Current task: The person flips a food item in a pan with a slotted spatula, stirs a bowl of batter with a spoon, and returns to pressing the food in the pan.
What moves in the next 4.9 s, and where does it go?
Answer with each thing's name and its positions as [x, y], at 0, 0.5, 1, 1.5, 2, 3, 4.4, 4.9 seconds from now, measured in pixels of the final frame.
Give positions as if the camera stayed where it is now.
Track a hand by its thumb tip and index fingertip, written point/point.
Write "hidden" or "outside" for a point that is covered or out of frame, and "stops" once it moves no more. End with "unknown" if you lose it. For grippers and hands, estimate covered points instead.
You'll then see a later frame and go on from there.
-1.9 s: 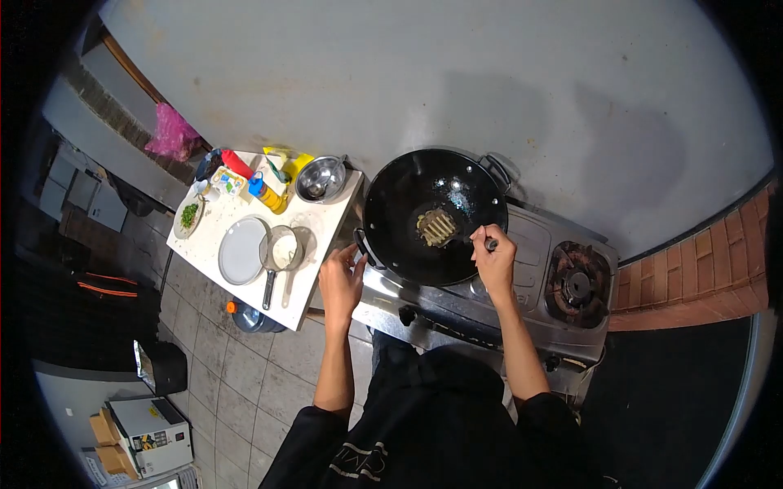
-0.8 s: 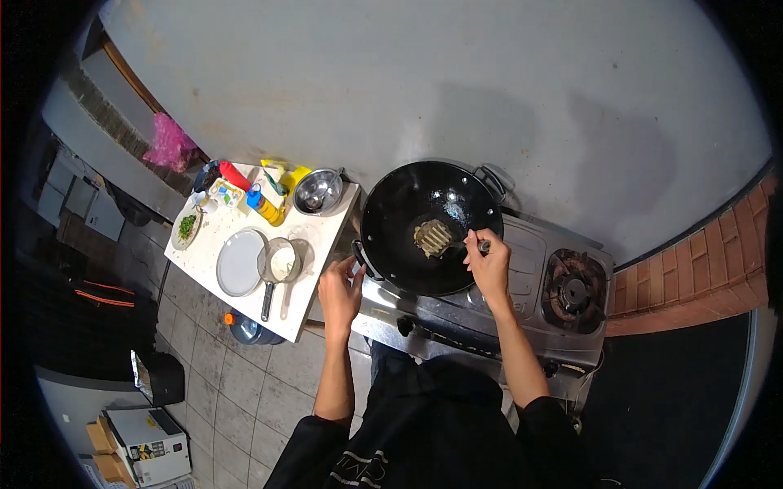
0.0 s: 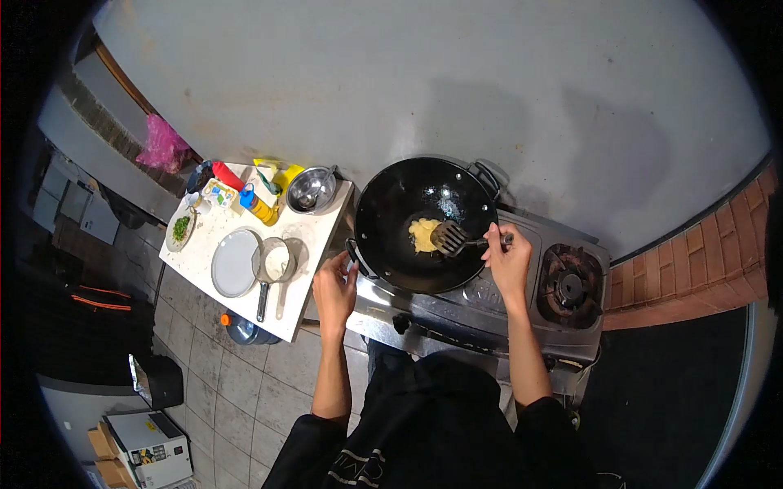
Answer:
slotted metal spatula: [469, 242] [463, 244] [454, 245] [450, 245] [453, 242] stops
right hand: [491, 226]/[490, 238] [484, 230]/[484, 239] [475, 230]/[474, 239] [473, 232]/[473, 243] [477, 230]/[476, 240] [474, 232]/[475, 241] [460, 220]/[472, 235] [466, 228]/[479, 242]

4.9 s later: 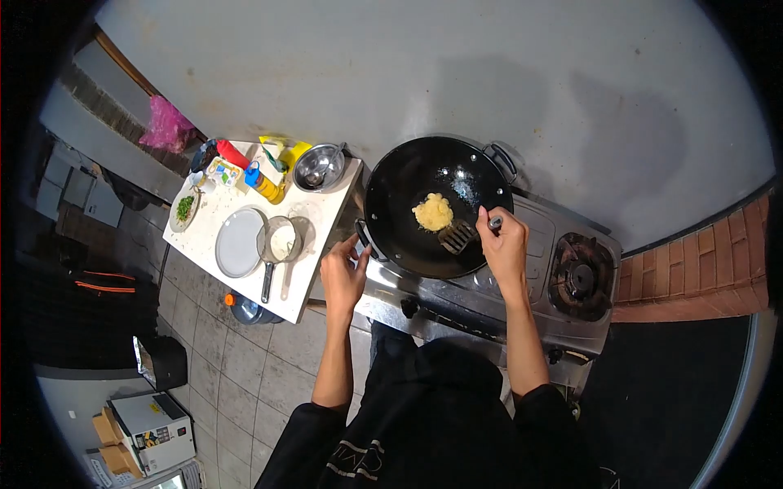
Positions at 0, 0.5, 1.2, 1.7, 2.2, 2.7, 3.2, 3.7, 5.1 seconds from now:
slotted metal spatula: [472, 231] [468, 232] [466, 218] [470, 201] [451, 201] [467, 216] [490, 219] [479, 227] [466, 231]
yellow fritter: [432, 211] [428, 210] [424, 196] [417, 193] [426, 204] [437, 215] stops
right hand: [482, 212]/[495, 228] [482, 213]/[484, 229] [487, 208]/[487, 217] [490, 184]/[489, 199] [466, 182]/[467, 198] [483, 195]/[486, 213] [516, 203]/[511, 217] [507, 215]/[501, 224] [503, 226]/[496, 232]

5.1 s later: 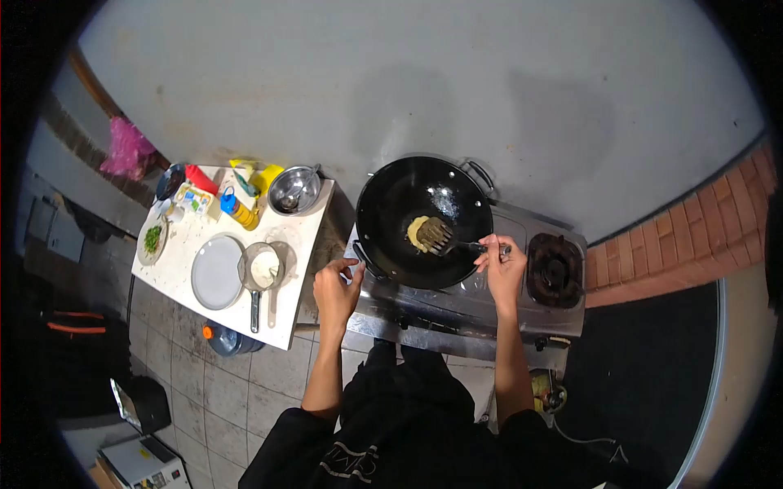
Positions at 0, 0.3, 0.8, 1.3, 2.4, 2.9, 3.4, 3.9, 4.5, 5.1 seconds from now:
slotted metal spatula: [459, 243] [473, 251] [454, 248] [448, 251] stops
right hand: [493, 236]/[485, 241] [501, 248]/[493, 252] [477, 240]/[471, 245] [466, 242]/[463, 254] stops

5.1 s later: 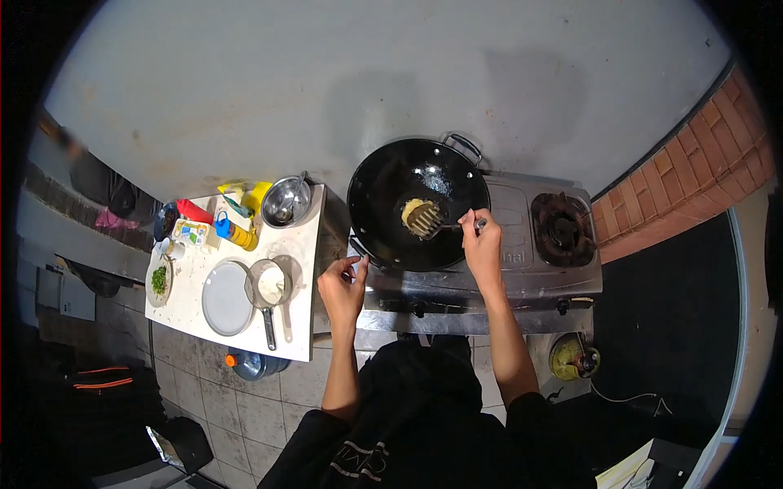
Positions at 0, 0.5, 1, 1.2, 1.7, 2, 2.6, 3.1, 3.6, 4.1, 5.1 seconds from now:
slotted metal spatula: [445, 225] [447, 225] [448, 224] [447, 225] [459, 224] [456, 215] [491, 248] stops
left hand: [366, 259]/[356, 260] [367, 258]/[356, 260] [367, 257]/[357, 261] [368, 257]/[358, 260] [366, 257]/[356, 259] [365, 258]/[355, 259] [366, 255]/[356, 259] [366, 257]/[355, 260] [353, 284]/[348, 280] [293, 286]/[296, 283] [272, 278]/[279, 276]
right hand: [467, 212]/[466, 223] [466, 212]/[468, 222] [469, 211]/[470, 221] [470, 212]/[470, 222] [486, 218]/[479, 220] [486, 222]/[480, 217] [528, 278]/[527, 265] [524, 268]/[527, 256] [495, 262]/[494, 255] [298, 232]/[291, 224] [306, 208]/[308, 207]

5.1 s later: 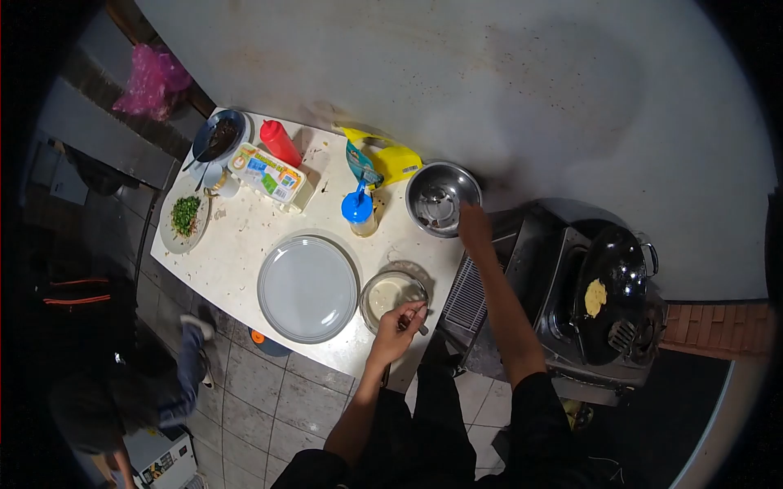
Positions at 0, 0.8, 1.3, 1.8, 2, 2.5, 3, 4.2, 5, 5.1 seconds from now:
stainless steel bowl: [443, 199] [443, 199] [443, 199] [443, 199] [443, 199] [443, 199] [443, 199] [443, 199] [453, 209] [458, 219]
small metal ladle: [448, 205] [449, 204] [449, 202] [453, 201] [454, 203] [449, 211] [451, 211] [465, 218] [488, 241] [498, 246]
left hand: [425, 312]/[426, 306] [420, 312]/[422, 305] [419, 312]/[422, 304] [423, 311]/[425, 305] [423, 312]/[425, 305] [424, 311]/[425, 304] [430, 315]/[430, 307] [421, 230]/[404, 223] [415, 220]/[408, 222] [414, 231]/[409, 233]
right hand: [463, 215]/[464, 213] [458, 213]/[462, 209] [463, 221]/[463, 217] [464, 221]/[464, 223] [458, 226]/[463, 222] [452, 228]/[461, 221] [459, 233]/[464, 228] [477, 242]/[470, 245] [507, 268]/[501, 265] [517, 277]/[513, 274]

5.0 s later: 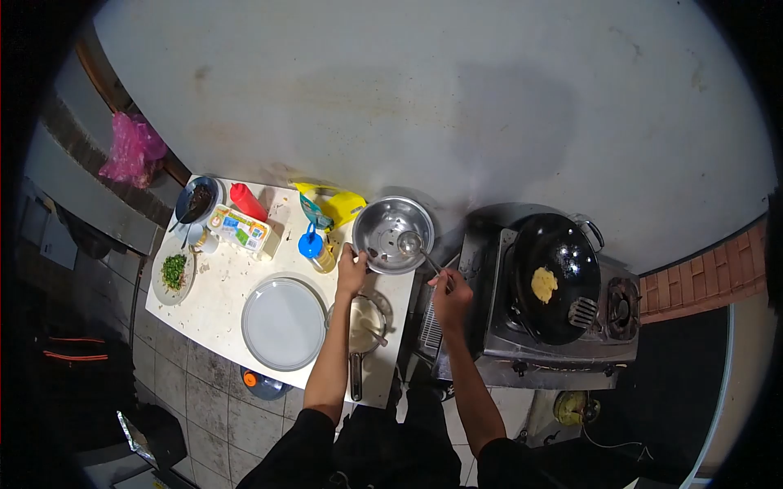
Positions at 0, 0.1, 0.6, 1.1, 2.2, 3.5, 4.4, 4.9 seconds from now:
stainless steel bowl: [393, 235] [394, 241] [416, 323] [454, 346] [492, 376] [478, 392] [398, 337] [398, 260]
small metal ladle: [423, 254] [428, 255] [449, 314] [510, 358] [549, 410] [531, 392] [436, 338] [416, 268]
left hand: [363, 250]/[358, 253] [360, 257]/[356, 260] [373, 351]/[367, 324] [406, 371]/[419, 352] [458, 409]/[447, 381] [442, 422]/[425, 396] [356, 353]/[348, 332] [370, 258]/[363, 257]
right hand: [442, 273]/[438, 272] [448, 276]/[446, 276] [495, 316]/[483, 317] [540, 355]/[539, 352] [558, 429]/[559, 432] [556, 388]/[553, 381] [471, 342]/[464, 336] [440, 278]/[434, 272]

